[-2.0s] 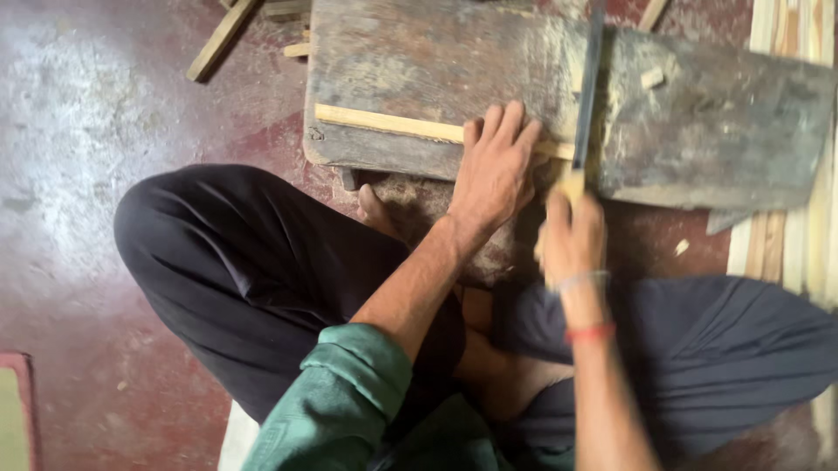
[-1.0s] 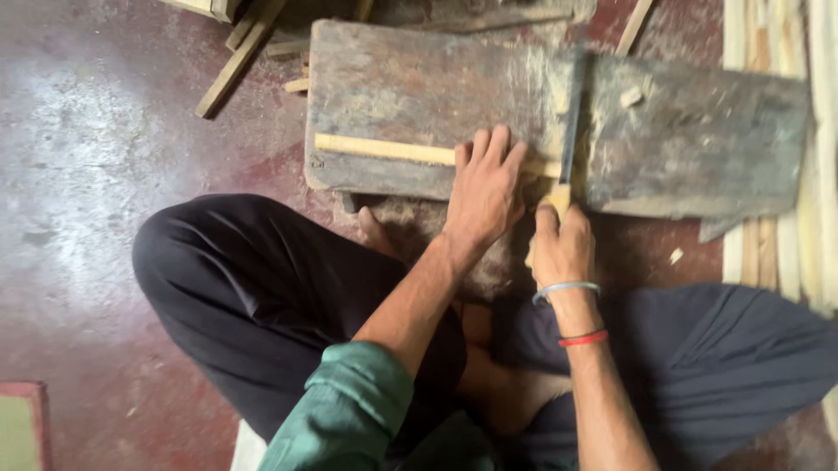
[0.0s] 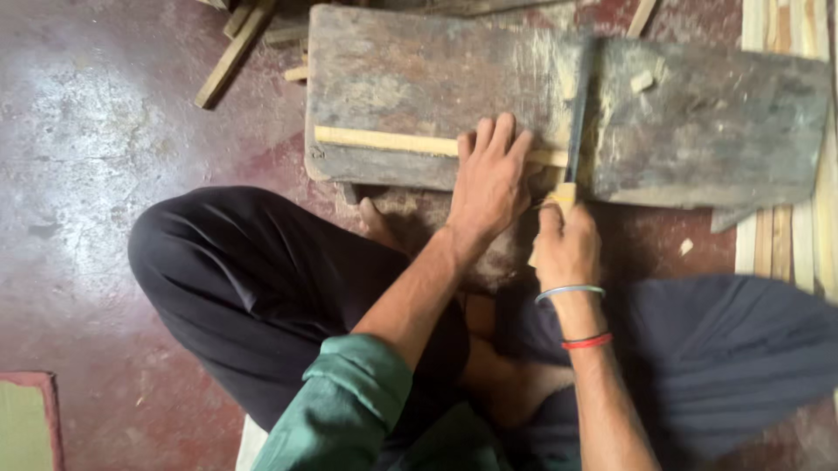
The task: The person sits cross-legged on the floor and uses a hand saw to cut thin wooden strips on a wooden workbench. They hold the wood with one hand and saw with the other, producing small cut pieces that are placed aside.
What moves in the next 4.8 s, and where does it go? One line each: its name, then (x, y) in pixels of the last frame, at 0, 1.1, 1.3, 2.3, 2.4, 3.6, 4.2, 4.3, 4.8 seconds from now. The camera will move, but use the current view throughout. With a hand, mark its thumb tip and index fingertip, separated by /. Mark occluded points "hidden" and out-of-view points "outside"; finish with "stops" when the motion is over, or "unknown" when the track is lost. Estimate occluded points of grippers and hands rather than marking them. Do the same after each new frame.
hand saw with wooden handle: (572, 164) (565, 181) (570, 183) (566, 198) (566, 154) (558, 232) (551, 218) (552, 218) (557, 167)
left hand: (509, 189)/(520, 153) (518, 184)/(524, 121) (514, 184)/(524, 131) (516, 198)/(519, 135) (522, 196)/(524, 144) (516, 183)/(522, 122) (509, 186)/(513, 128) (514, 189)/(519, 128) (516, 187)/(515, 144)
right hand: (539, 234)/(544, 242) (540, 227)/(545, 212) (544, 233)/(542, 231) (542, 237)/(540, 243) (541, 220)/(546, 231) (542, 244)/(540, 242) (535, 245)/(533, 239) (530, 249)/(535, 252) (531, 228)/(532, 241)

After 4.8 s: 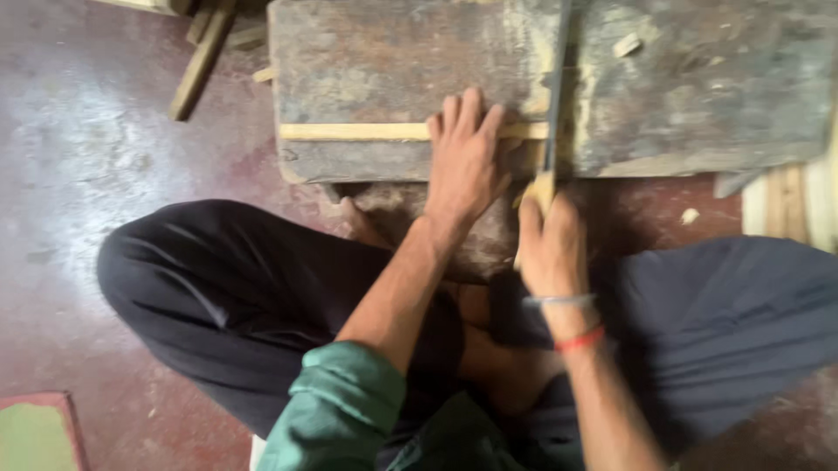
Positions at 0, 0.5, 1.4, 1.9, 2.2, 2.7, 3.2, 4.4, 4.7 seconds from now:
hand saw with wooden handle: (550, 147) (541, 196) (548, 187) (550, 160) (551, 190) (545, 207) (548, 168) (553, 194) (577, 129)
left hand: (507, 173)/(499, 128) (495, 168)/(495, 100) (496, 162)/(499, 101) (489, 168)/(498, 124) (495, 146)/(499, 112) (510, 147)/(505, 126) (504, 150)/(504, 130) (505, 163)/(510, 114) (519, 158)/(515, 106)
right hand: (527, 215)/(531, 227) (525, 235)/(528, 228) (531, 226)/(535, 221) (523, 218)/(525, 219) (527, 227)/(529, 227) (554, 258)/(518, 258) (553, 226)/(549, 228) (557, 240)/(566, 231) (573, 206)/(561, 207)

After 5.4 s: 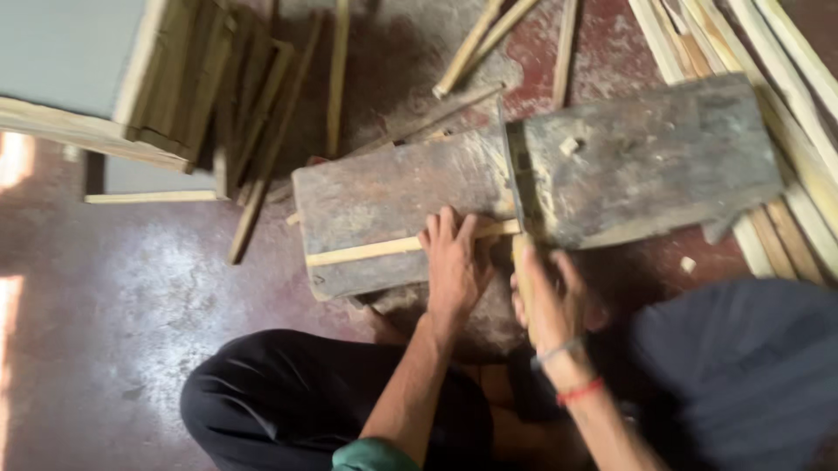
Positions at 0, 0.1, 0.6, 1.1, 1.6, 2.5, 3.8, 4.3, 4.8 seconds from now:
hand saw with wooden handle: (519, 216) (527, 309) (506, 287) (513, 283) (515, 296) (514, 236) (499, 235) (504, 306) (509, 232)
left hand: (483, 263)/(484, 237) (485, 266)/(484, 235) (478, 259)/(466, 242) (484, 255)/(469, 240) (482, 243)/(474, 238) (477, 233)/(468, 229) (465, 245)/(456, 243) (476, 238)/(466, 231) (475, 249)/(467, 244)
right hand: (533, 279)/(531, 287) (532, 281)/(532, 292) (504, 334)/(506, 344) (520, 314)/(520, 317) (520, 330)/(521, 332) (520, 281)/(530, 300) (505, 294)/(499, 308) (513, 300)/(521, 287) (516, 284)/(514, 282)

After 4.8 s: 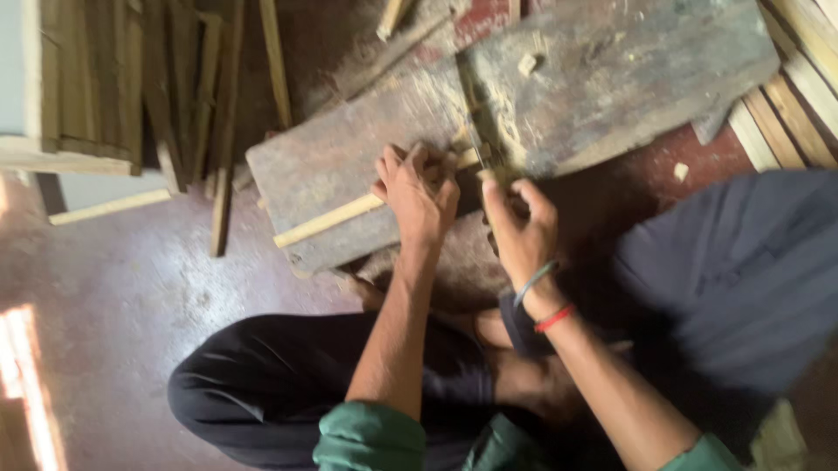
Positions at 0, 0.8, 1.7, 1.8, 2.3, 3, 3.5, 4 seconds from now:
hand saw with wooden handle: (481, 154) (496, 247) (483, 194) (496, 237) (482, 168) (486, 189) (499, 232) (475, 140)
left hand: (454, 182)/(444, 179) (447, 171)/(436, 165) (444, 179)/(436, 168) (447, 175)/(436, 164) (449, 180)/(439, 171) (450, 188)/(443, 173) (453, 183)/(442, 171) (450, 175)/(437, 158)
right hand: (496, 209)/(500, 208) (501, 265)/(501, 258) (500, 237)/(512, 235) (500, 238)/(507, 232) (499, 228)/(506, 247) (505, 239)/(520, 240) (502, 272)/(511, 260) (496, 192)/(506, 198)

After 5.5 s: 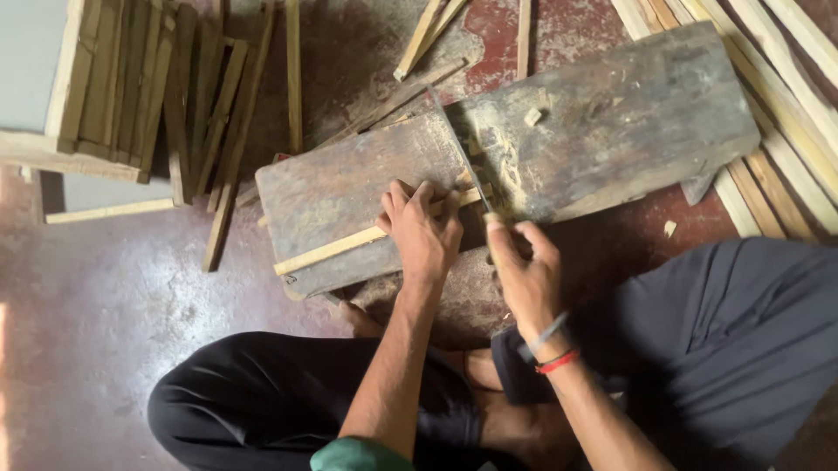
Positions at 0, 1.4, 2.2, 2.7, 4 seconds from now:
hand saw with wooden handle: (481, 194) (500, 204) (500, 190) (517, 286) (493, 177)
left hand: (453, 210)/(444, 208) (468, 228)/(455, 213) (470, 203)/(461, 191) (472, 199)/(461, 181) (475, 207)/(464, 203)
right hand: (499, 253)/(498, 266) (514, 265)/(515, 279) (510, 255)/(512, 276) (516, 307)/(516, 313) (504, 224)/(509, 241)

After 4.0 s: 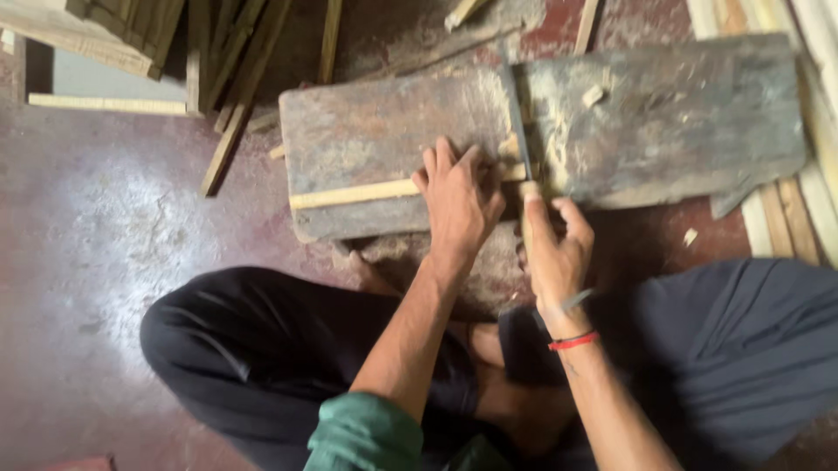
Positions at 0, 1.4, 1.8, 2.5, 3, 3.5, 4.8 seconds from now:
hand saw with wooden handle: (526, 162) (544, 251) (546, 266) (548, 267) (576, 217) (562, 183) (558, 194)
left hand: (494, 191)/(483, 184) (508, 201)/(487, 159) (512, 203)/(491, 156) (521, 212)/(502, 167) (527, 207)/(509, 160) (532, 205)/(508, 153) (524, 172)/(505, 128)
right hand: (531, 212)/(528, 231) (533, 285)/(548, 272) (528, 282)/(539, 267) (533, 280)/(542, 266) (554, 273)/(563, 268) (553, 250)/(560, 249) (537, 241)/(539, 257)

